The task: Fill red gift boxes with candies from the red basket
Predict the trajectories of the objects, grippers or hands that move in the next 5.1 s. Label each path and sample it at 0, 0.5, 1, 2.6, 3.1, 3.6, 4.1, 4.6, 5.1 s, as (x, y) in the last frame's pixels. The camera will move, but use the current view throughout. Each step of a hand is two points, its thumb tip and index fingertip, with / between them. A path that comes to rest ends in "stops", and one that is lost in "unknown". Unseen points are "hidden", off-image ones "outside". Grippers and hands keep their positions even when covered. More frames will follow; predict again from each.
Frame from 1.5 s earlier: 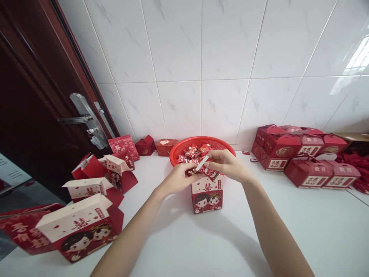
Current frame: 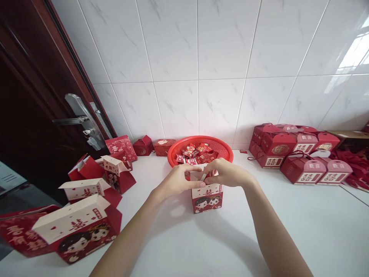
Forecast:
red and cream gift box with cartoon couple: (207, 195) (207, 191) (202, 179) (246, 168) (285, 170) stops
red and cream gift box with cartoon couple: (80, 231) (80, 231) (80, 231) (80, 231) (80, 231) (80, 231) (80, 231) (119, 213) (137, 205)
left hand: (206, 185)/(204, 170) (203, 181)/(204, 170) (194, 162)/(191, 148) (195, 165)/(197, 163) (195, 168)/(197, 169) (195, 169)/(198, 171) (144, 168)/(146, 166) unknown
right hand: (207, 180)/(204, 186) (213, 157)/(211, 160) (210, 160)/(203, 154) (257, 148)/(258, 153) (297, 162)/(298, 168) (289, 160)/(304, 155) (230, 197)/(223, 197) (226, 206)/(220, 208) (226, 206)/(219, 208)

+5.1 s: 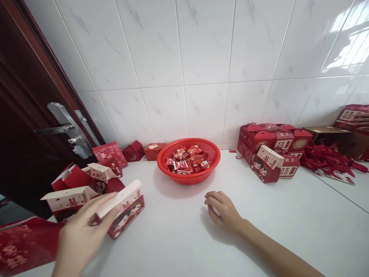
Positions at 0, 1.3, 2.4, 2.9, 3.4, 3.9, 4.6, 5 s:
red and cream gift box with cartoon couple: (122, 209) (188, 204) (193, 207) stops
left hand: (123, 202)/(122, 194) (182, 176)/(187, 169) (188, 158)/(189, 161) (194, 157)/(193, 157) (201, 157)/(205, 158) (193, 173)/(196, 171) (198, 147)/(197, 147) (190, 147)/(191, 158)
right hand: (212, 204)/(205, 206) (195, 177)/(191, 183) (198, 151)/(199, 153) (201, 148)/(202, 147) (204, 142)/(204, 145) (209, 144)/(210, 145) (201, 144)/(201, 144) (197, 144)/(197, 144)

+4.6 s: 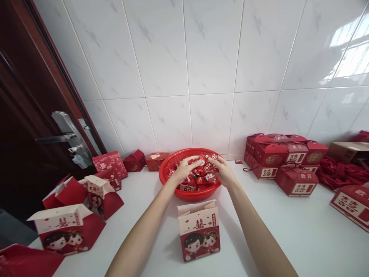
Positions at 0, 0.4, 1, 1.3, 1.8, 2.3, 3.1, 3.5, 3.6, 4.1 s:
red and cream gift box with cartoon couple: (199, 232) (199, 232) (201, 234) (200, 231) (202, 227) (197, 217) (198, 215) (198, 215) stops
bunch of red candy packets: (212, 161) (212, 161) (218, 168) (217, 171) (218, 169) (216, 169) (203, 177) (201, 178) (201, 178) (194, 195)
left hand: (205, 160)/(203, 159) (196, 162)/(197, 173) (201, 211)/(211, 219) (201, 193)/(202, 207) (210, 205)/(208, 197) (190, 189)/(198, 192) (198, 204)/(195, 199) (198, 207)/(200, 187) (198, 208)/(200, 187) (197, 211)/(201, 197)
right hand: (208, 158)/(208, 156) (205, 158)/(205, 158) (212, 164)/(209, 162) (210, 167)/(208, 166) (211, 165)/(208, 165) (210, 167)/(208, 165) (198, 176)/(194, 177) (198, 175)/(194, 175) (197, 177)/(193, 176) (192, 197)/(183, 197)

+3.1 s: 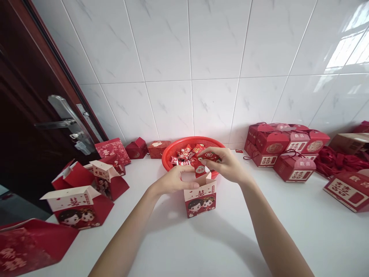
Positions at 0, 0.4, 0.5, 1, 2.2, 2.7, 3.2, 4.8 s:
red and cream gift box with cartoon couple: (200, 196) (200, 197) (200, 197) (200, 199) (203, 184) (205, 188) (208, 185) (276, 160)
bunch of red candy packets: (206, 161) (205, 161) (205, 161) (197, 178) hidden hidden hidden hidden
left hand: (201, 186)/(198, 182) (201, 189)/(203, 171) (201, 189)/(203, 171) (200, 192)/(203, 180) (194, 166)/(195, 154) (193, 170)/(196, 165) (198, 167)/(200, 166) (184, 168)/(187, 167)
right hand: (202, 160)/(197, 161) (202, 159)/(198, 158) (201, 160)/(197, 160) (195, 179)/(186, 179) (210, 166)/(214, 168) (210, 164)/(216, 169) (212, 163)/(217, 169) (265, 167)/(263, 166)

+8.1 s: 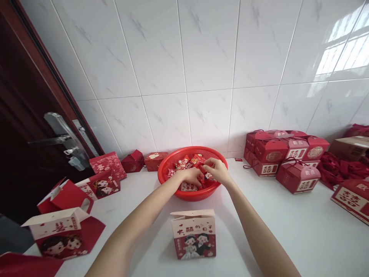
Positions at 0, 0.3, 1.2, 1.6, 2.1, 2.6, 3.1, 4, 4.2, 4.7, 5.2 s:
red and cream gift box with bride and groom: (194, 235) (194, 235) (194, 235) (194, 235) (194, 235) (194, 235) (194, 235) (201, 215) (201, 218) stops
bunch of red wrapped candies: hidden (207, 166) (209, 159) (215, 157) (218, 158) (216, 158) (215, 157) (204, 180) (205, 180) (201, 192) (198, 188)
left hand: (199, 187)/(202, 185) (205, 167)/(203, 166) (205, 152)/(210, 157) (208, 159)/(209, 161) (210, 165)/(209, 162) (189, 155)/(189, 154) (193, 178)/(193, 182) (192, 189)/(193, 201) (196, 199)/(198, 197) (198, 213)/(199, 190) (198, 213)/(201, 189)
right hand: (204, 166)/(204, 167) (208, 163)/(205, 160) (205, 158)/(209, 158) (212, 153)/(213, 155) (215, 151)/(217, 154) (214, 149)/(213, 150) (207, 154)/(207, 158) (203, 177)/(202, 180) (203, 176)/(203, 180) (199, 184)/(201, 191) (199, 186)/(194, 194)

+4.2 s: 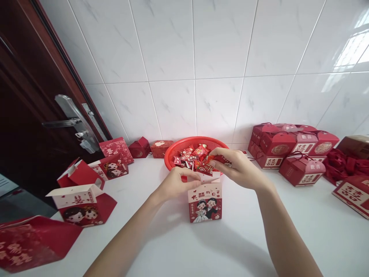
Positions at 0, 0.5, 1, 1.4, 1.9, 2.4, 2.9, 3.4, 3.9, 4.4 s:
red and cream gift box with bride and groom: (205, 200) (205, 202) (205, 201) (205, 202) (205, 202) (206, 202) (206, 200) (206, 196) (207, 196) (219, 194)
bunch of red wrapped candies: (212, 165) (208, 176) (204, 173) (206, 172) (208, 170) (203, 182) hidden hidden hidden hidden
left hand: (202, 183)/(203, 181) (203, 194)/(205, 176) (204, 195)/(207, 174) (203, 195)/(205, 177) (203, 196)/(204, 175) (204, 196)/(208, 175) (202, 186)/(207, 176) (196, 182)/(204, 164) (199, 186)/(202, 183) (199, 180)/(201, 168)
right hand: (210, 161)/(210, 166) (206, 169)/(207, 175) (206, 170)/(201, 178) (212, 165)/(213, 165) (206, 163)/(208, 163) (210, 173)/(205, 174) (216, 164)/(217, 167) (214, 169)/(215, 173) (216, 177)/(224, 182) (226, 174)/(234, 180)

